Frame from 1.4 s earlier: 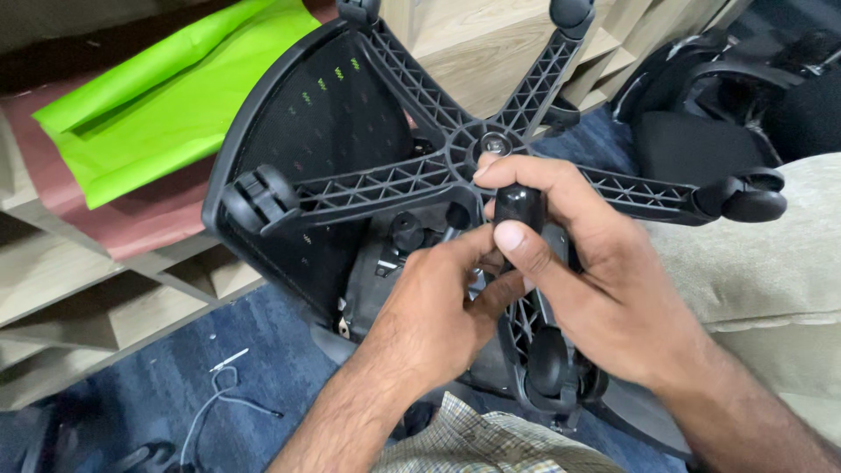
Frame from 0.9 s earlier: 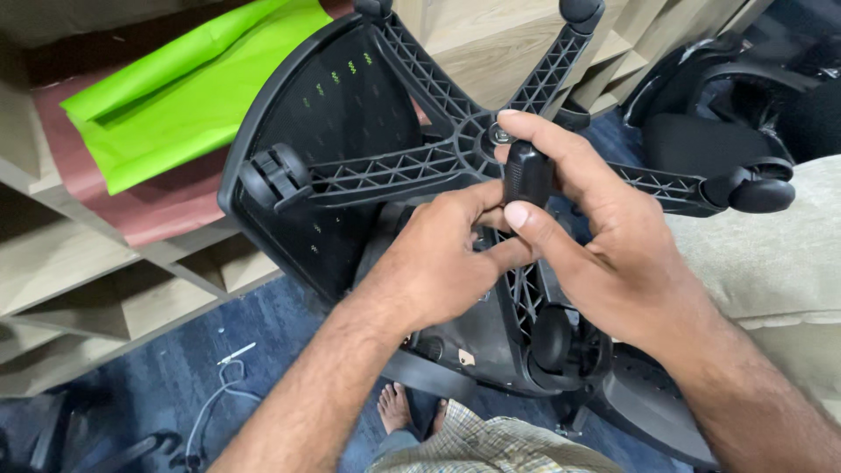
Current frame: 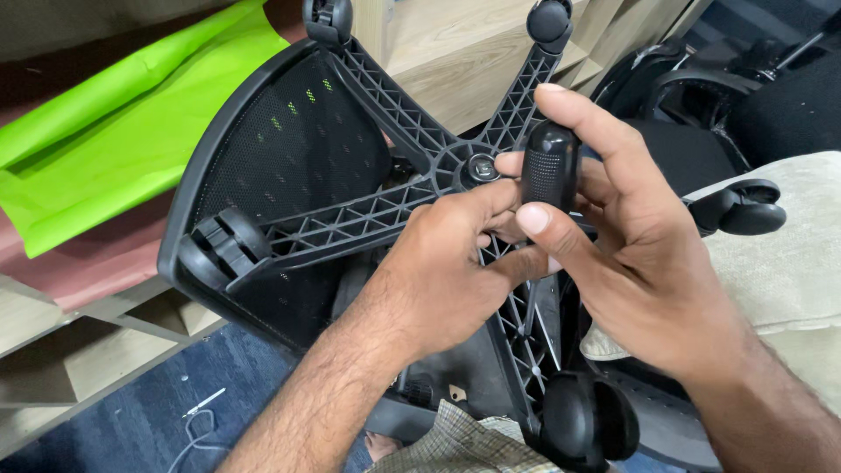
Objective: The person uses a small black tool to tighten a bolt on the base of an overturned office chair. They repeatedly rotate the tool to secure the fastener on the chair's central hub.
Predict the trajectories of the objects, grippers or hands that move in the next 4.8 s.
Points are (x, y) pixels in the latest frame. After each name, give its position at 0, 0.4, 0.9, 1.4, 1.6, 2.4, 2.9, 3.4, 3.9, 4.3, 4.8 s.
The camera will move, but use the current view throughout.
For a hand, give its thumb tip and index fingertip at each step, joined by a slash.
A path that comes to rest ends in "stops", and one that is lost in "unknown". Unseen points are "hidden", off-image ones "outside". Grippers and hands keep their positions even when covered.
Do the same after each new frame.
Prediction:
black-handled screwdriver: (548, 181) (539, 186) (516, 216) (528, 215) (537, 215) (553, 228) (552, 232) (555, 231) (563, 226) (565, 236) (561, 238)
left hand: (551, 263)/(553, 216) (535, 267)/(532, 225) (530, 286)/(523, 242) (544, 293)/(505, 273) (534, 298)/(527, 269) (546, 299)/(531, 269) (553, 304)/(544, 272) (558, 300)/(549, 275) (549, 297)/(556, 266) (563, 306)/(548, 257) (552, 316)/(547, 264)
right hand: (531, 214)/(553, 96) (524, 222)/(538, 114) (491, 247)/(496, 162) (499, 239)/(512, 160) (509, 236)/(521, 159) (527, 258)/(546, 173) (548, 243)/(545, 175) (551, 240)/(545, 179) (550, 241)/(550, 170) (520, 261)/(549, 180) (527, 270)/(550, 176)

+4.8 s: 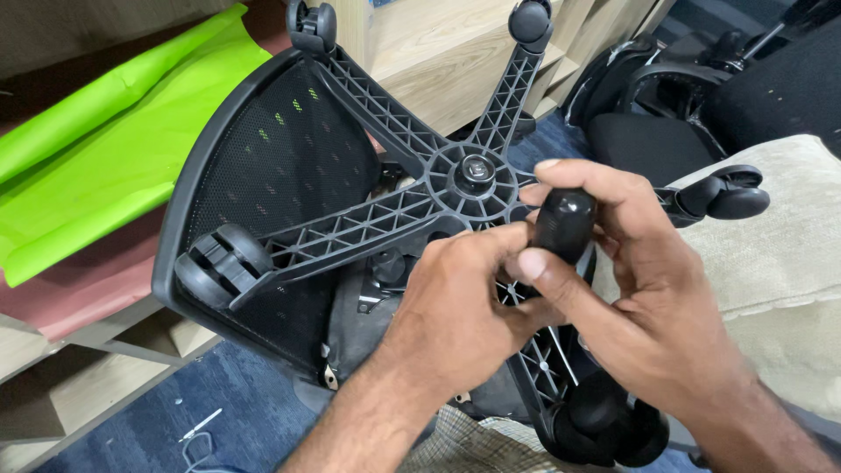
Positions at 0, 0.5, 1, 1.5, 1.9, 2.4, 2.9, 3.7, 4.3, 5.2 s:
black-handled screwdriver: (562, 234) (569, 236) (559, 229) (568, 207) (548, 227) (584, 221) (593, 224) (601, 226) (607, 236) (609, 181)
left hand: (557, 312)/(548, 261) (555, 312)/(549, 271) (565, 312)/(558, 278) (568, 288)/(560, 254) (561, 291)/(542, 249) (574, 298)/(548, 255) (610, 312)/(579, 248) (596, 306)/(579, 250) (603, 324)/(568, 284) (588, 264)/(574, 230)
right hand: (531, 268)/(550, 174) (556, 266)/(552, 183) (524, 260)/(561, 135) (544, 235)/(553, 141) (518, 260)/(527, 184) (550, 247)/(567, 175) (566, 244)/(579, 174) (563, 243)/(577, 190) (567, 255)/(585, 200) (575, 218)/(620, 112)

